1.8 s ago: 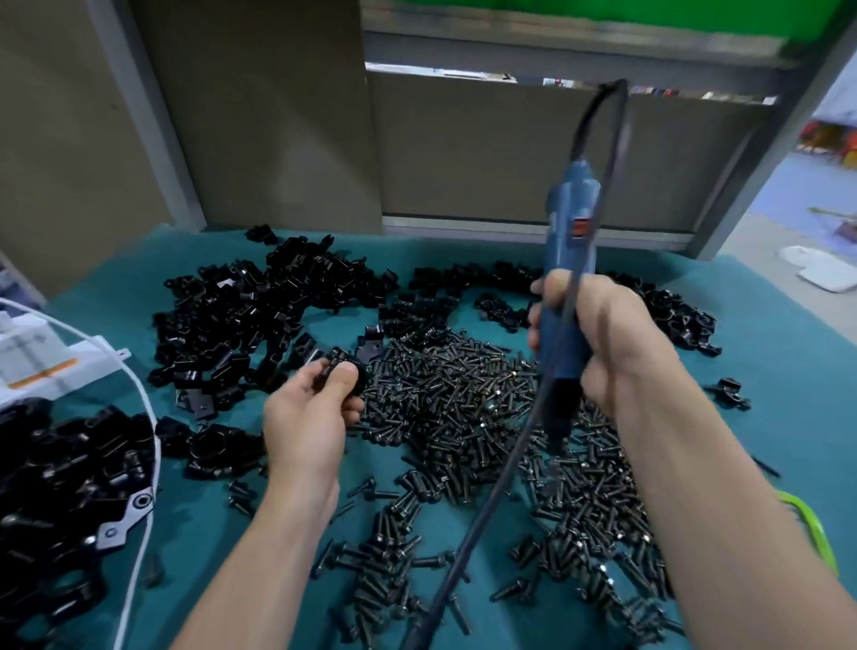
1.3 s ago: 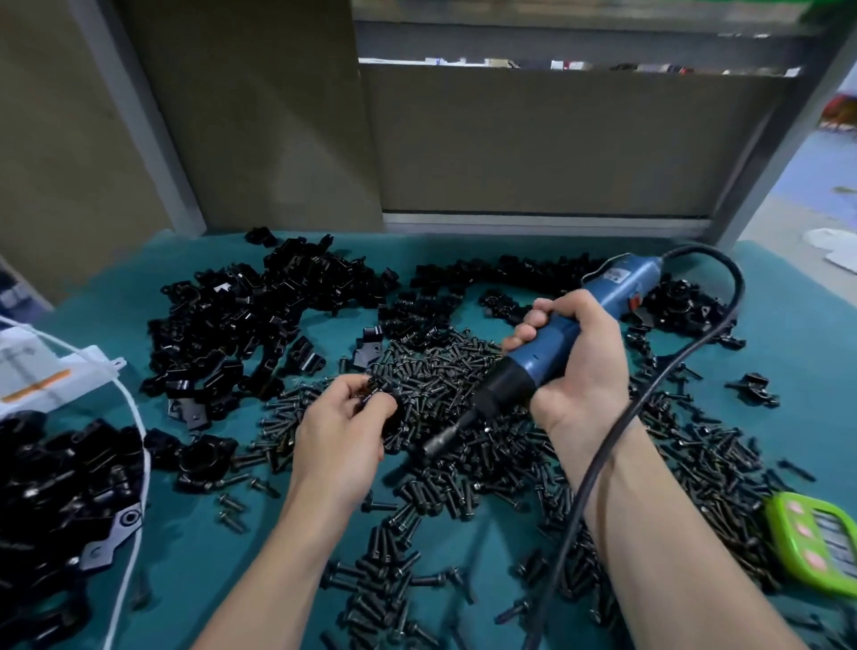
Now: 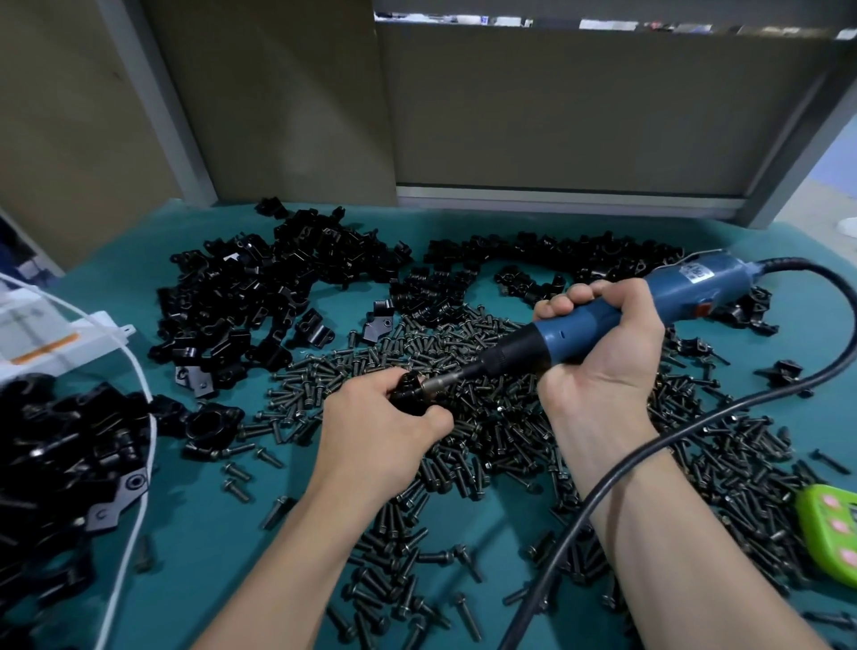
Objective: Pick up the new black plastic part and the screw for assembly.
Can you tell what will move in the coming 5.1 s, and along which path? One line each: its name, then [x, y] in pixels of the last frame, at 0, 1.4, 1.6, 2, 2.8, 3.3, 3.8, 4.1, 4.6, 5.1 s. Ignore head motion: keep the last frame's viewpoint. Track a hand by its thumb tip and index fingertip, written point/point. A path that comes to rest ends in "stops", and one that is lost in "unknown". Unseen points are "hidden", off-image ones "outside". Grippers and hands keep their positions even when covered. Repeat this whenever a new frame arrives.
blue electric screwdriver: [583, 330] [576, 332] [575, 331] [591, 319] [603, 288] [531, 345] [552, 377] stops
black ring clamp assembly: [408, 395] [404, 396] [410, 402] [423, 414] [383, 387] [356, 370] [385, 375] [388, 376] [414, 388] [430, 394]
left hand: [436, 413]/[421, 418] [438, 416]/[418, 413] [448, 414]/[426, 384] [455, 429]/[443, 390] [403, 369]/[411, 358] [389, 362]/[380, 337] [425, 392]/[411, 362] [424, 386]/[410, 358] [448, 401]/[440, 373] [465, 410]/[459, 390]
right hand: [579, 287]/[596, 294] [565, 291]/[580, 297] [566, 290]/[580, 297] [571, 287]/[574, 273] [569, 294]/[589, 259] [510, 365]/[534, 322] [523, 452]/[508, 461] [507, 492]/[527, 488] [477, 400]/[475, 400] [500, 382]/[494, 394]

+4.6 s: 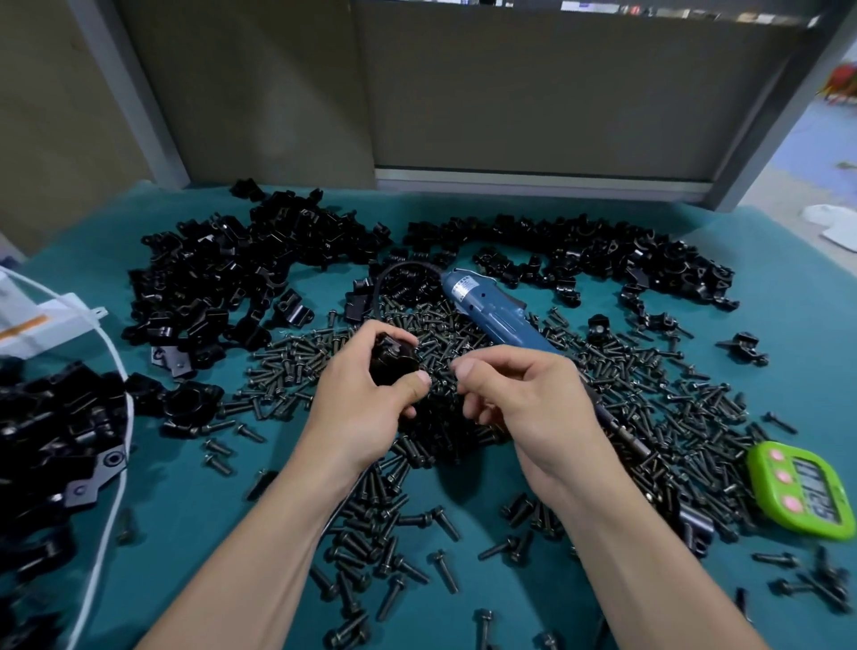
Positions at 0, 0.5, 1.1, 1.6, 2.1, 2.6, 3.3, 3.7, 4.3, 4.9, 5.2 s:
black ring clamp assembly: [392, 362] [408, 367] [398, 366] [411, 373] [418, 368] [423, 377] [431, 393] [425, 383] [444, 379] [441, 399] [453, 407]
dark metal screw: hidden hidden hidden [467, 385] [456, 371] [456, 371] [459, 385] hidden hidden [459, 388] [474, 397]
left hand: [426, 374]/[417, 346] [443, 382]/[435, 362] [428, 378]/[423, 349] [448, 392]/[437, 354] [456, 399]/[448, 361] [459, 410]/[456, 367] [457, 424]/[461, 383] [464, 396]/[453, 395] [472, 383]/[467, 343] [482, 436]/[466, 372] [479, 444]/[466, 396]
right hand: [453, 371]/[452, 370] [475, 354]/[470, 365] [465, 361]/[469, 362] [471, 367]/[473, 366] [465, 369]/[468, 371] [463, 371]/[466, 382] [465, 381]/[465, 399] [472, 397]/[454, 389] [473, 363]/[474, 381] [470, 389]/[468, 394] [477, 405]/[482, 402]

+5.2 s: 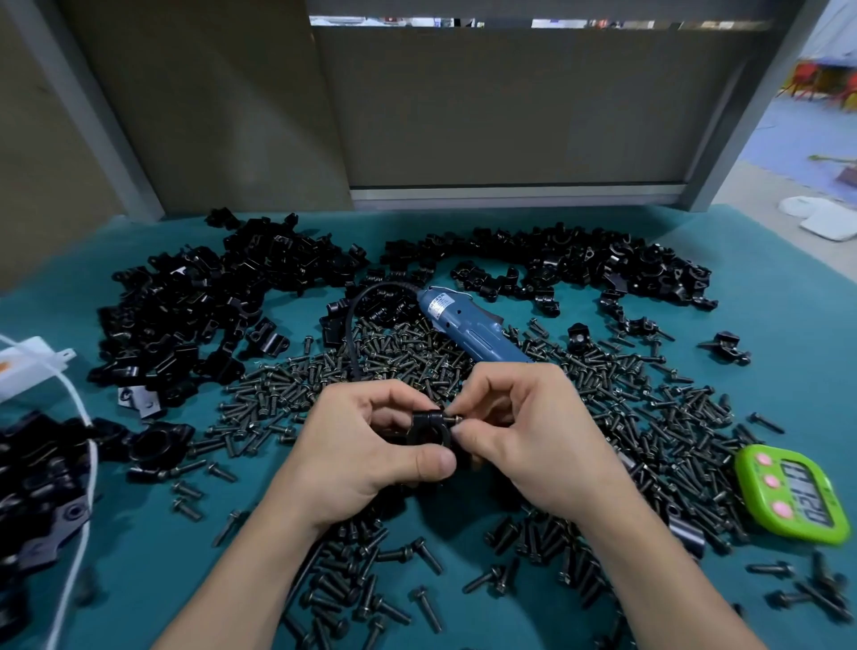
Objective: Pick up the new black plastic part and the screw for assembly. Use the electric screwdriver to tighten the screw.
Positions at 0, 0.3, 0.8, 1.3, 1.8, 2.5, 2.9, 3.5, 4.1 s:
blue electric screwdriver: [495, 350] [495, 350] [495, 350] [495, 350] [495, 350] [482, 346] [509, 294] [546, 341] [571, 356]
black ring clamp assembly: [427, 432] [426, 433] [414, 423] [407, 419] [411, 423] [291, 373] [284, 359] [382, 418] [398, 421]
dark metal screw: [450, 420] [444, 420] [437, 414] hidden hidden hidden hidden hidden [420, 403]
left hand: [455, 469]/[441, 419] [456, 464]/[436, 420] [452, 456]/[427, 413] [451, 457]/[422, 412] [451, 452]/[424, 412] [272, 352]/[290, 372] [321, 351]/[310, 375] [369, 429]/[377, 391] [390, 435]/[376, 460]
right hand: [454, 427]/[458, 424] [448, 422]/[446, 431] [445, 398]/[444, 423] [438, 397]/[461, 444] [435, 389]/[449, 438] [481, 371]/[491, 325] [482, 315]/[509, 292] [516, 302]/[525, 296] [545, 317]/[557, 326]

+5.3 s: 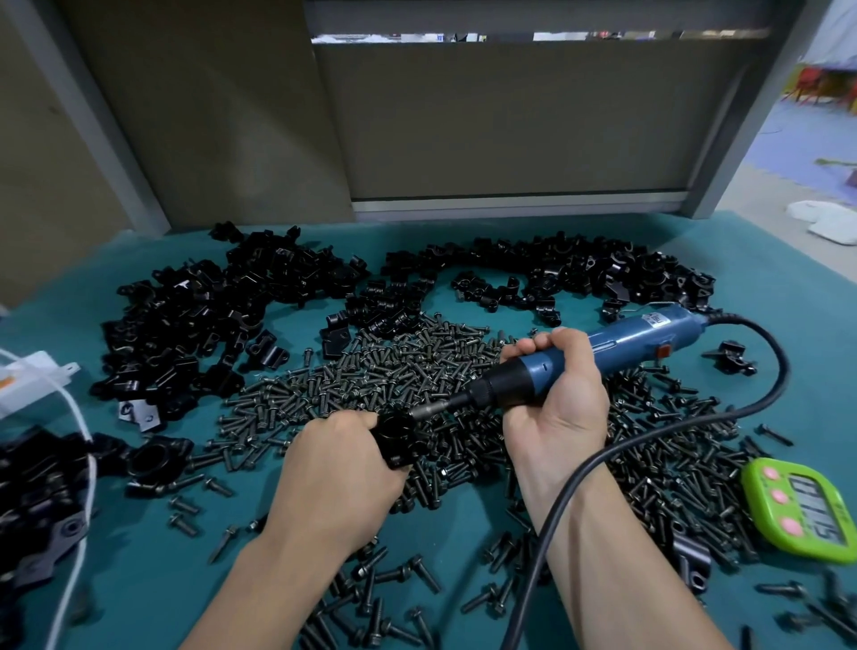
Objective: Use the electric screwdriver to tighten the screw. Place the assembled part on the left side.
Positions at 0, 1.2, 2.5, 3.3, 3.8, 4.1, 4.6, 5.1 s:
blue electric screwdriver: [562, 365] [564, 355] [526, 353] [499, 382] stops
black ring clamp assembly: [395, 437] [392, 437] [326, 388] [377, 387] [377, 383] [387, 381] [378, 383] [385, 393]
left hand: [390, 458]/[387, 467] [404, 452]/[385, 478] [352, 394]/[342, 396] [369, 408]/[371, 401] [378, 380]/[390, 350] [375, 374]/[393, 357] [362, 368]/[392, 375] [363, 380]/[395, 374]
right hand: [536, 327]/[547, 337] [531, 320]/[551, 322] [527, 326]/[518, 327] [442, 352]/[444, 341] [393, 391]/[386, 350] [388, 393]/[387, 350] [392, 372]/[386, 358] [386, 390]/[386, 360]

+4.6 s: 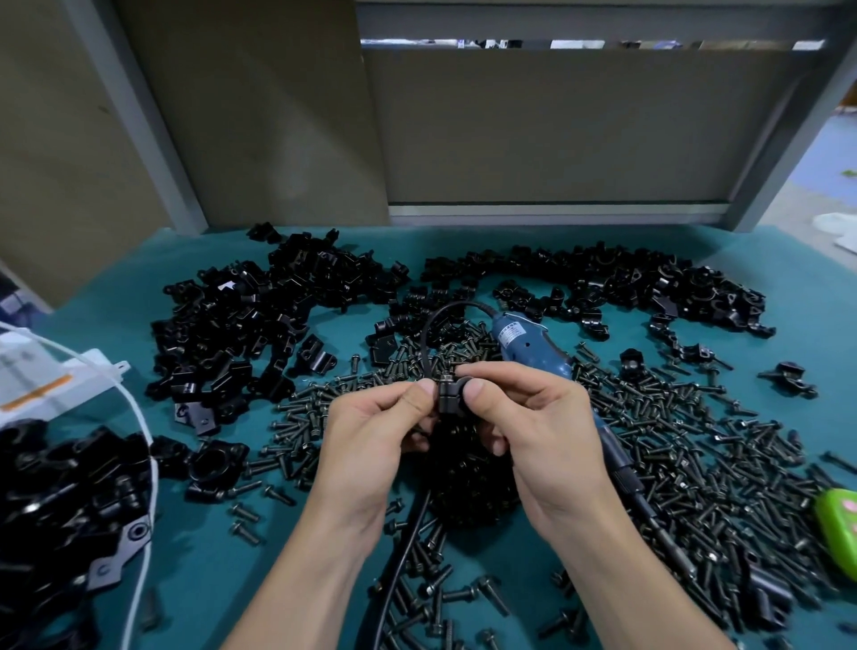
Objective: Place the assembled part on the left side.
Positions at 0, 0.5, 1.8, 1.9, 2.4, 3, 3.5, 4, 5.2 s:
black ring clamp assembly: [449, 398] [451, 407] [436, 388] [441, 389] [441, 391] [445, 414] [293, 404] outside hidden
left hand: [433, 382]/[460, 389] [424, 392]/[462, 389] [421, 385]/[437, 376] [426, 383]/[442, 376] [423, 372]/[449, 382] [429, 381]/[426, 374] [304, 383]/[312, 366] outside [293, 395]/[300, 373]
right hand: [466, 388]/[456, 373] [452, 404]/[457, 375] [446, 417]/[444, 367] [444, 414]/[442, 369] [454, 390]/[438, 382] [456, 395]/[445, 387] [318, 420]/[288, 373] outside [326, 345]/[313, 339]

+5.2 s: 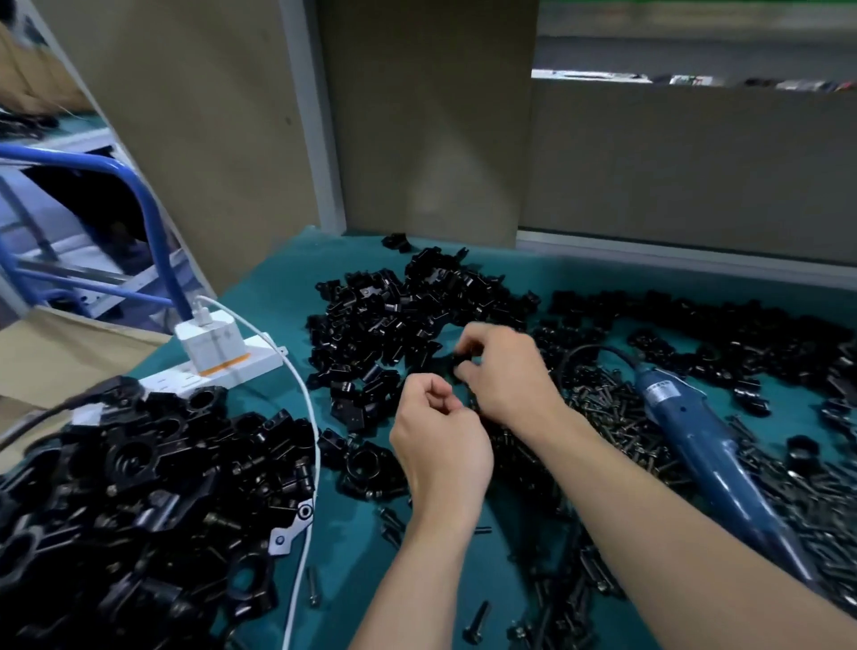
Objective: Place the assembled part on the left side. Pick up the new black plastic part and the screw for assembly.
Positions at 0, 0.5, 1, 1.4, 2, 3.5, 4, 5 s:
black plastic half clamp: [453, 362] [622, 488] [651, 465] [661, 455] [644, 465] [514, 417] [524, 420] [582, 468]
black plastic half clamp: hidden hidden hidden hidden hidden hidden [601, 332] [639, 465]
left hand: [438, 412]/[452, 395] [651, 509]/[675, 450] [634, 468]/[644, 440] [618, 512]/[653, 436] [632, 503]/[665, 444] [528, 408]/[547, 416] [540, 415]/[566, 424] [630, 482]/[624, 479]
right hand: [465, 367]/[456, 360] [646, 456]/[622, 467] [678, 476]/[648, 466] [654, 489]/[687, 455] [665, 495]/[669, 460] [576, 352]/[570, 356] [614, 341]/[614, 329] [642, 455]/[643, 439]

